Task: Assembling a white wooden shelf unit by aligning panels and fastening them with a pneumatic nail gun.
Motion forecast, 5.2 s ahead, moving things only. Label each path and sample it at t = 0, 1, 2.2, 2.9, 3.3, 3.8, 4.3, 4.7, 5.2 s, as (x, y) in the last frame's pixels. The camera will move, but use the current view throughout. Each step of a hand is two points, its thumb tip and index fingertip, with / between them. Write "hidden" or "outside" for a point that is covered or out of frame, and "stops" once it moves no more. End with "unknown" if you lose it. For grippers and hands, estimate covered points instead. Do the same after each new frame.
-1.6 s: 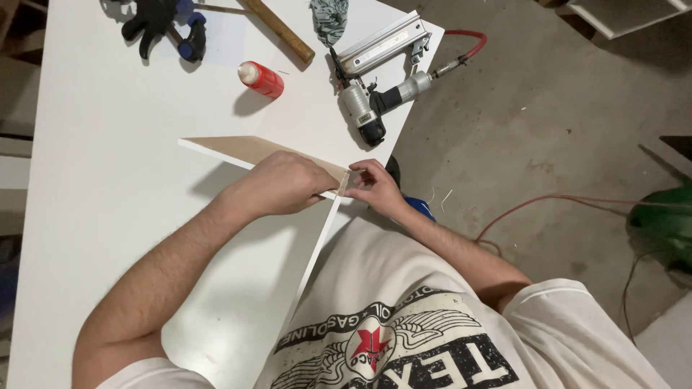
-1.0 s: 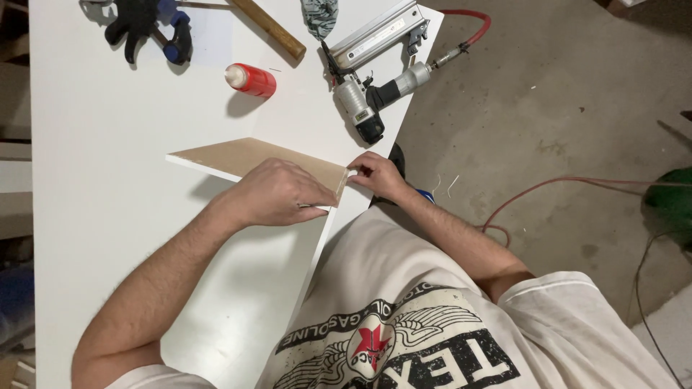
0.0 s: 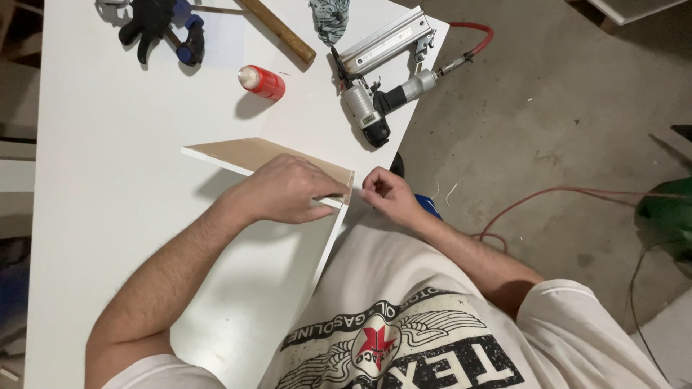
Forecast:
long white panel: (328, 249) (328, 250) (338, 213) stops
left hand: (332, 209)/(345, 196) (333, 202)/(341, 197) (342, 215)/(325, 195) stops
right hand: (359, 192)/(364, 189) (360, 194)/(358, 208) (359, 173)/(361, 170) (362, 177)/(365, 174) (366, 177)/(368, 175) (375, 174)/(377, 167) (364, 159)/(360, 162) (361, 165)/(359, 163) (359, 166)/(357, 163)

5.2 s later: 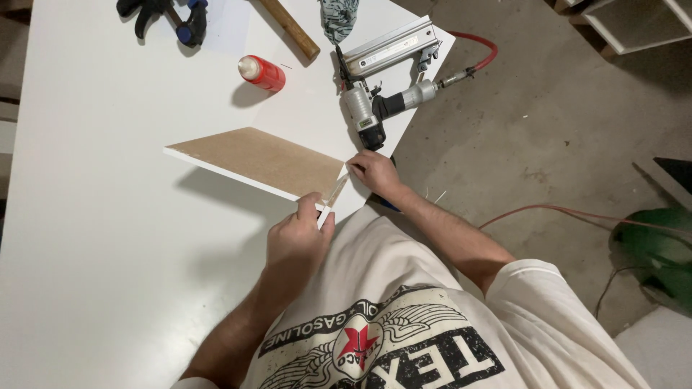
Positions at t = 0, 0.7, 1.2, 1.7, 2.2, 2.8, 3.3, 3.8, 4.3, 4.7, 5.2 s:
long white panel: (327, 212) (326, 211) (327, 213) (328, 213) (329, 212) (332, 214) (306, 272) (311, 259) (309, 248) (290, 253) (291, 252)
left hand: (330, 217)/(315, 197) (331, 217)/(315, 198) (332, 214)/(317, 196) (332, 216)/(319, 199) (333, 214)/(318, 196) (339, 214)/(325, 191) (332, 218)/(328, 190) (323, 195)/(323, 196) (321, 183)/(318, 187) (324, 180)/(315, 187) (323, 195)/(320, 193)
right hand: (351, 167)/(349, 165) (339, 196)/(345, 193) (339, 229)/(344, 224) (344, 203)/(346, 195) (336, 199)/(340, 187) (343, 231)/(341, 214) (327, 236)/(345, 224) (323, 238)/(341, 229) (324, 240)/(339, 226) (323, 237)/(336, 222) (318, 235)/(333, 221)

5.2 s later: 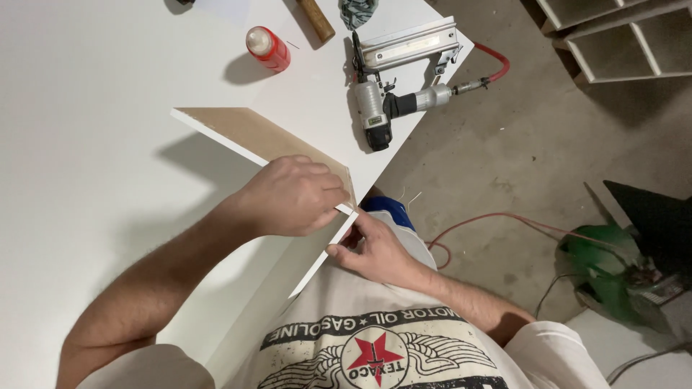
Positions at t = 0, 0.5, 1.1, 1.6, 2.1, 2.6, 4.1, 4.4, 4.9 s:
pneumatic nail gun: (389, 92) (389, 92) (389, 92) (389, 92) (389, 92) (389, 92) (385, 88) (421, 145) (409, 252)
short white panel with brown back: (270, 146) (288, 147) (295, 144) (297, 138) (295, 140) (290, 156) (299, 157) (290, 161) (315, 169)
long white panel: (305, 268) (323, 267) (330, 261) (311, 259) (310, 258) (307, 254) (295, 277) stops
left hand: (341, 207)/(336, 203) (354, 218)/(358, 209) (356, 213)/(360, 211) (355, 212)/(361, 211) (356, 214)/(361, 212) (356, 215)/(357, 213) (354, 217)/(354, 216) (349, 215)/(348, 212) (351, 215)/(354, 215)
right hand: (329, 248)/(343, 233) (329, 247)/(346, 236) (356, 206)/(361, 202) (347, 177)/(346, 167) (347, 177)/(347, 166) (346, 177)/(349, 164) (405, 116)/(399, 101) (429, 181)/(436, 161) (426, 274)/(408, 294)

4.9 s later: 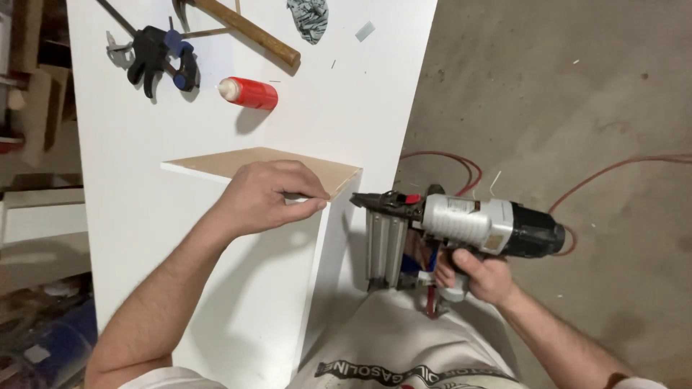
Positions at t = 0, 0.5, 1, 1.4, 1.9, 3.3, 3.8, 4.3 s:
pneumatic nail gun: (438, 230) (424, 233) (425, 232) (421, 232) (424, 232) (418, 233) stops
short white panel with brown back: (266, 170) (280, 164) stops
left hand: (324, 203)/(327, 203) (326, 198)/(332, 196) (325, 199)/(332, 197) (325, 200)/(331, 197) (328, 200)/(328, 199) (333, 198)/(325, 201) (330, 200)/(322, 177) (331, 199)/(322, 172)
right hand: (457, 249)/(449, 279) (432, 253)/(407, 252) (435, 254)/(407, 255) (429, 251)/(402, 252) (433, 252)/(406, 254) (424, 253)/(399, 253) stops

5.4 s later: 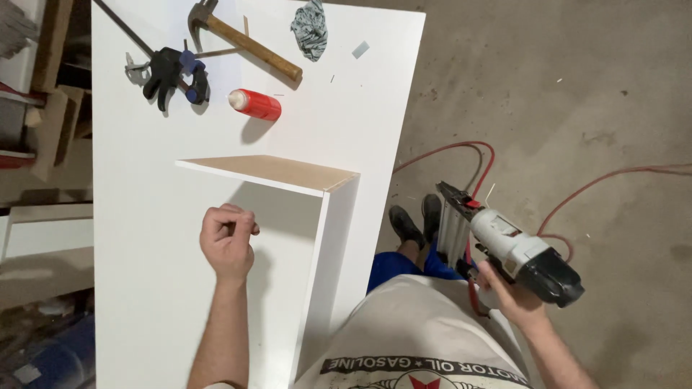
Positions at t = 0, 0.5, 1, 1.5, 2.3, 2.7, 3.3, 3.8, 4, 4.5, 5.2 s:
pneumatic nail gun: (492, 242) (465, 216) (422, 186) (411, 195) (411, 191) (409, 197) (407, 200) (408, 193) (413, 199) stops
short white panel with brown back: (272, 173) (272, 173) (275, 172) (265, 188) (266, 187) (259, 191) (256, 193) (258, 193) (255, 196) (282, 161) (282, 161)
left hand: (249, 211)/(245, 223) (221, 181)/(236, 173) (236, 147)/(242, 130) (261, 147)/(243, 138) (263, 153)/(253, 146) (266, 178)/(256, 170) (253, 187)/(245, 178) (252, 154)/(244, 147) (250, 155)/(243, 148) (223, 147)/(217, 130) (228, 145)/(226, 125)
right hand: (478, 267)/(486, 286) (454, 238)/(467, 244) (430, 190)/(431, 219) (424, 203)/(407, 207) (415, 200)/(418, 215) (413, 206)/(413, 218) (408, 210)/(408, 222) (410, 203)/(411, 216) (415, 208)/(415, 225) (423, 211)/(409, 223) (419, 210)/(400, 216)

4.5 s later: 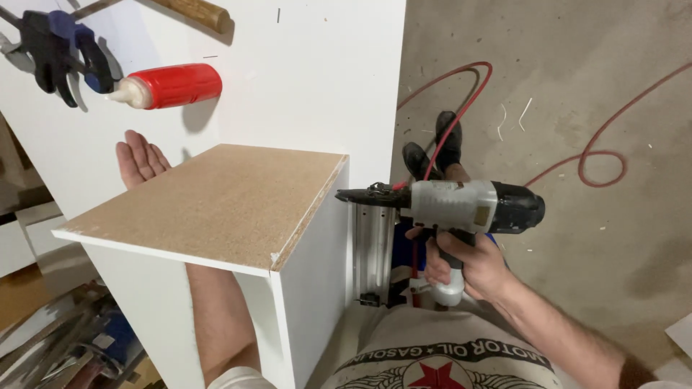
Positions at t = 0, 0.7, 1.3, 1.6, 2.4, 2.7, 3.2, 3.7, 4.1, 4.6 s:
pneumatic nail gun: (432, 219) (427, 221) (423, 223) (422, 220) (377, 159) (337, 39) (339, 39) (331, 48) stops
long white panel: (314, 297) (314, 297) (314, 297) (314, 297) (314, 297) (314, 297) (314, 297) (314, 297) (314, 297) (319, 368)
left hand: (134, 178)/(120, 151) (132, 183)/(122, 150) (130, 185)/(128, 148) (131, 186)/(133, 153) (169, 297)/(160, 295) outside (378, 365)/(376, 366) (470, 326)/(469, 318) (437, 311)/(446, 315) (315, 284)/(288, 289)
right hand: (438, 231)/(420, 246) (431, 235)/(405, 238) (424, 228)/(421, 267) (423, 231)/(418, 258) (440, 207)/(401, 145) (399, 55)/(357, 35) (396, 16)/(354, 34) (401, 36)/(390, 30) (474, 93)/(471, 85) (370, 130)/(365, 123)

